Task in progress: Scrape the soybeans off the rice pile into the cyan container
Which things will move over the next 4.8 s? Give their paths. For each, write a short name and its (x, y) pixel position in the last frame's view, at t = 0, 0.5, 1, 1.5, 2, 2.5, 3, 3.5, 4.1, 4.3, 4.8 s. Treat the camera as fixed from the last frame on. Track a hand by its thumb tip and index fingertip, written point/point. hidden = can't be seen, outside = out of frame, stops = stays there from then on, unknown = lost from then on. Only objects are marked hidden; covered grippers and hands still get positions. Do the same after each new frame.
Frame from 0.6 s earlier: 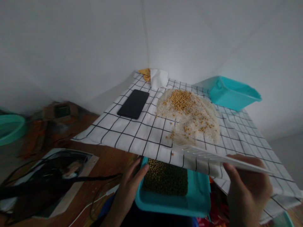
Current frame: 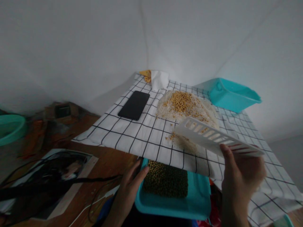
white slotted plastic scraper: (213, 139) (207, 142) (208, 145) (209, 148) (210, 153) (211, 157) (211, 158) (220, 161) (215, 144) (209, 140) (207, 148)
right hand: (222, 144)/(230, 149) (215, 146)/(223, 149) (213, 149)/(222, 152) (217, 152)/(226, 155) (215, 155)/(224, 156) (217, 160)/(225, 161) (217, 161)/(224, 160) (224, 164)/(233, 166) (225, 151)/(231, 156) (219, 150)/(226, 153) (214, 153)/(224, 155)

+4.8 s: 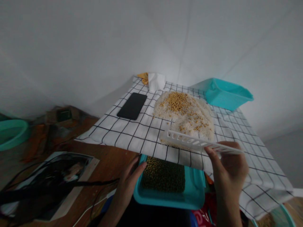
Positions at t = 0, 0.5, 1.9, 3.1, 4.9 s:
white slotted plastic scraper: (199, 143) (203, 151) (207, 142) (216, 125) (214, 135)
cyan container with soybeans: (169, 182) (167, 181) (169, 188) (186, 222) hidden
left hand: (145, 160)/(145, 156) (146, 161)/(147, 157) (145, 159)/(146, 155) (145, 161)/(144, 161) (125, 111)/(128, 109)
right hand: (205, 147)/(214, 149) (207, 154)/(215, 154) (219, 149)/(223, 151) (235, 137)/(231, 139) (227, 143)/(230, 145)

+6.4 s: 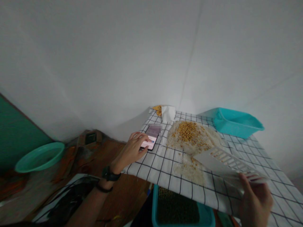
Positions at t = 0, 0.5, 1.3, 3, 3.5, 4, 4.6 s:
white slotted plastic scraper: (227, 166) (225, 165) (225, 167) (224, 166) (222, 164) (223, 162) (237, 156)
left hand: (146, 146)/(149, 143) (141, 141)/(138, 146) (154, 135)/(149, 129) unknown
right hand: (239, 173)/(244, 178) (240, 174)/(246, 178) (238, 174)/(244, 177) (237, 172)/(244, 176) (237, 173)/(240, 174) (240, 173)/(243, 177) (251, 175)/(254, 176)

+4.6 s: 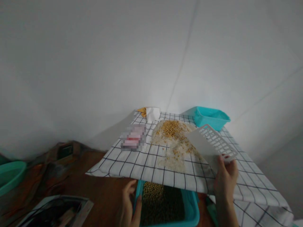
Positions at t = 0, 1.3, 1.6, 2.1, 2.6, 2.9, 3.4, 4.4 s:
white slotted plastic scraper: (210, 144) (208, 147) (207, 146) (209, 146) (205, 147) (204, 147) (203, 149) hidden
cyan container with soybeans: (166, 204) (165, 207) (165, 206) (165, 206) (166, 204) (156, 210) (168, 222) (170, 218)
left hand: (137, 193)/(133, 182) (140, 194)/(139, 172) (138, 192)/(138, 174) (139, 193)/(138, 172) (140, 194)/(138, 172) (139, 196)/(139, 170) (143, 206)/(140, 174) (139, 208)/(147, 191)
right hand: (221, 157)/(224, 158) (216, 157)/(219, 154) (214, 156)/(217, 153) (219, 158)/(222, 156) (216, 156)/(218, 152) (215, 155)/(216, 150) (216, 152)/(216, 147) unknown

